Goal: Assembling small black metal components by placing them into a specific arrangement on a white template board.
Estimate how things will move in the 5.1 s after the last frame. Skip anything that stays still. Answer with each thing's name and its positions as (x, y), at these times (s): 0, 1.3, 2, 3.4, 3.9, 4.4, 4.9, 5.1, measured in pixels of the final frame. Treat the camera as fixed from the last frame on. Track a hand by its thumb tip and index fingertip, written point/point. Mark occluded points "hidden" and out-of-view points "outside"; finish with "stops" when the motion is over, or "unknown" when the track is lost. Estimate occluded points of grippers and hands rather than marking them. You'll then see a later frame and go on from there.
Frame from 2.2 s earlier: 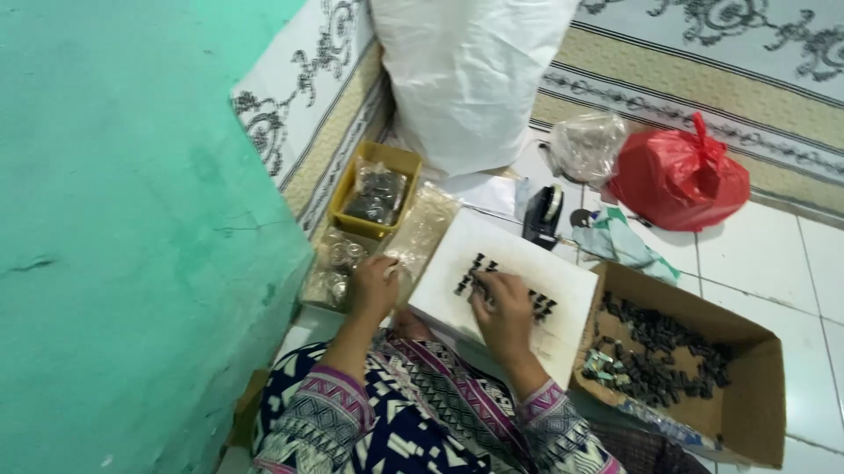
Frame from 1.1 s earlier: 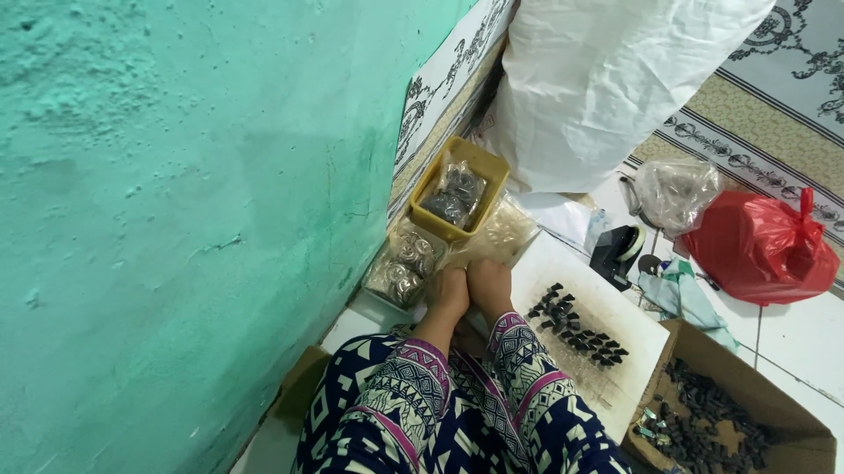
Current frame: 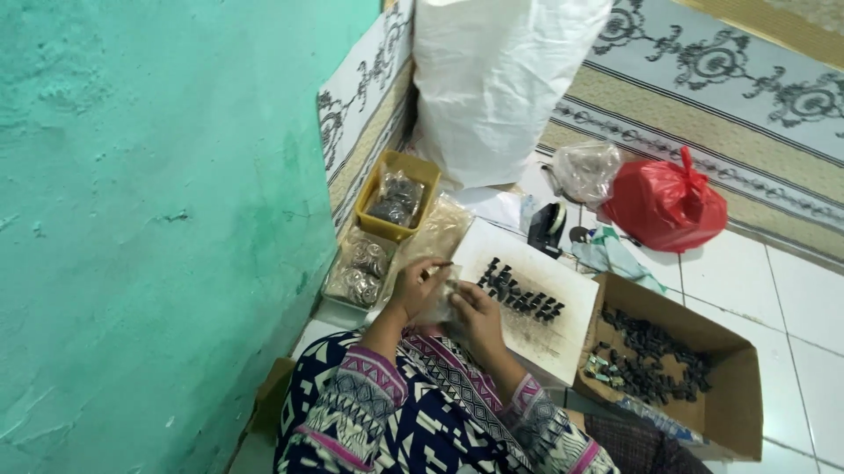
small clear plastic bag: (437, 298) (511, 352) (505, 369) (522, 341) (531, 329) (523, 324) stops
left hand: (446, 268)/(447, 263) (494, 322)/(494, 324) (512, 361)/(505, 356) (501, 353)/(508, 320) (515, 343)/(524, 344) (500, 317)/(505, 312) (509, 321)/(513, 312) (509, 317)/(512, 307)
right hand: (453, 296)/(452, 282) (539, 358)/(543, 342) (511, 372)/(524, 364) (525, 363)/(542, 322) (537, 349)/(561, 314) (546, 317)/(575, 289) (535, 307)/(543, 285) (548, 308)/(544, 294)

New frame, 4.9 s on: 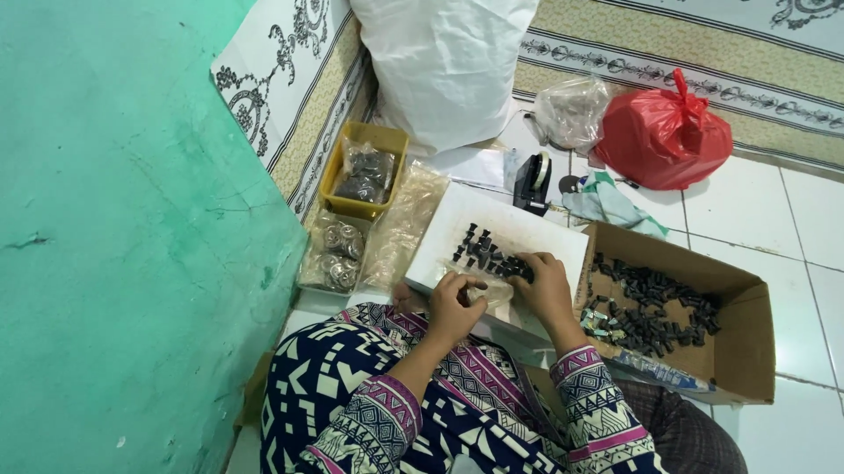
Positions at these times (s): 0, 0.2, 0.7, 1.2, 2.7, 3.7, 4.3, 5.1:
small clear plastic bag: (491, 294) (492, 295) (495, 293) (480, 291) (483, 276) (475, 284) stops
handful of small black metal parts: (521, 270) (525, 271) (529, 252) (478, 275) hidden hidden hidden hidden
left hand: (479, 300)/(482, 289) (478, 295)/(480, 284) (468, 291)/(479, 287) (473, 289)/(470, 264) (475, 287)/(482, 275) (479, 285)/(478, 266) (483, 280)/(476, 265) (479, 279)/(472, 262)
right hand: (511, 279)/(518, 255) (524, 279)/(519, 265) (526, 263)/(529, 247) (480, 289)/(483, 271) (496, 269)/(499, 257) (474, 283)/(478, 259) (484, 282)/(480, 259) (478, 277)/(476, 264)

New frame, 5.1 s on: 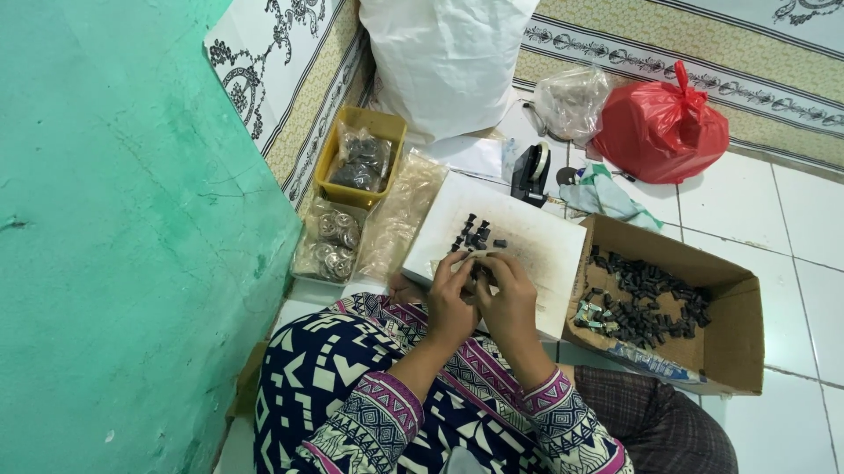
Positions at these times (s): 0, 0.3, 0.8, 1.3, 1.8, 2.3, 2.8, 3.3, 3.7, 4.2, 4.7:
small clear plastic bag: (477, 276) (476, 267) (462, 260) (465, 261) (472, 264) (465, 265) (456, 250) (461, 249) (465, 255) stops
left hand: (481, 276)/(474, 258) (463, 274)/(464, 253) (450, 270)/(454, 249) (453, 272)/(456, 250) (465, 273)/(464, 250) (469, 269)/(462, 244) (449, 264)/(447, 238) (466, 263)/(470, 250) (469, 260)/(467, 253) stops
right hand: (481, 273)/(480, 260) (517, 257)/(515, 239) (468, 259)/(492, 221) (487, 256)/(490, 235) (502, 258)/(504, 247) (470, 264)/(473, 241) (499, 268)/(489, 254) (485, 260)/(486, 249) (490, 258)/(488, 255) (487, 258)/(491, 254) (483, 256)/(485, 250)

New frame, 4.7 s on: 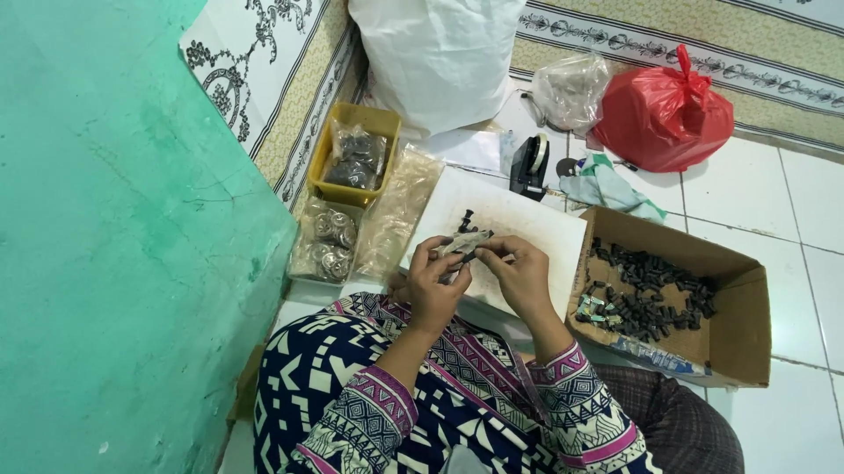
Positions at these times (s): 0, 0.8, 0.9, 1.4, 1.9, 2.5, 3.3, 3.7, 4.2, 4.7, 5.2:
small clear plastic bag: (463, 250) (469, 254) (469, 254) (465, 255) (455, 250) (440, 245) (442, 254) (444, 257) (448, 255) (450, 254) (456, 254)
left hand: (464, 263)/(465, 255) (475, 262)/(469, 260) (475, 263)/(469, 261) (476, 266)/(468, 264) (467, 261)/(453, 233) (440, 245)/(429, 227) (464, 254)/(460, 249) (467, 255)/(457, 248) (468, 254)/(454, 249) (467, 257)/(454, 254) (464, 258)/(458, 257)

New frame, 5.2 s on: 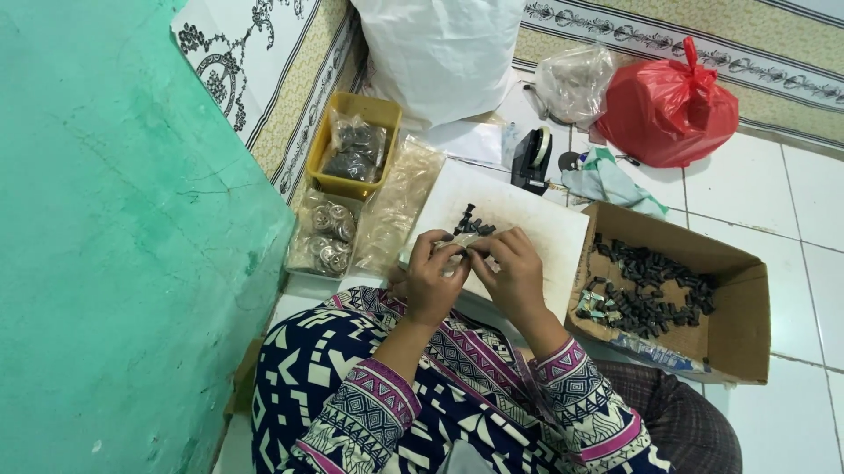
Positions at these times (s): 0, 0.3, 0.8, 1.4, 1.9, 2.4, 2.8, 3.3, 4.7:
left hand: (468, 253)/(462, 251) (467, 257)/(464, 254) (469, 253)/(466, 255) (471, 253)/(467, 255) (471, 256)/(466, 254) (472, 257)/(468, 254) (472, 260)/(471, 262) (470, 257)/(470, 256) (464, 257)/(464, 232)

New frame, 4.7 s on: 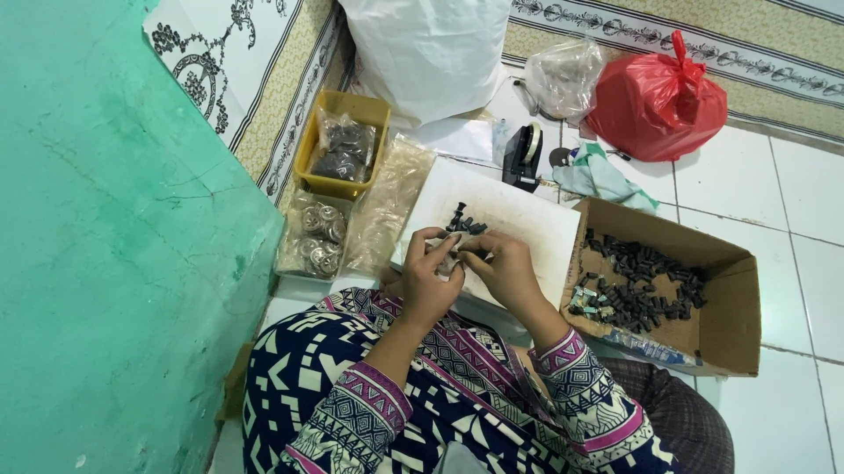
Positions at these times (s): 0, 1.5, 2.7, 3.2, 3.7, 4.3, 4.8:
small clear plastic bag: (451, 253) (446, 250) (451, 257) (440, 259) (448, 260) (491, 257) (491, 260)
handful of small black metal parts: (471, 226) (471, 226) (482, 242) hidden hidden hidden hidden
few small black metal parts: (458, 213) (458, 213) (458, 213) (458, 213) (447, 229) hidden hidden
left hand: (459, 258)/(458, 234) (442, 256)/(443, 225) (456, 255)/(443, 239) (413, 251)/(411, 244) (427, 257)/(423, 249) (478, 248)/(472, 236) (478, 252)/(473, 242)
right hand: (465, 256)/(465, 249) (483, 232)/(485, 212) (473, 253)/(475, 231) (488, 212)/(488, 198) (440, 241)/(441, 229) (468, 261)/(464, 243) (485, 263)/(485, 252)

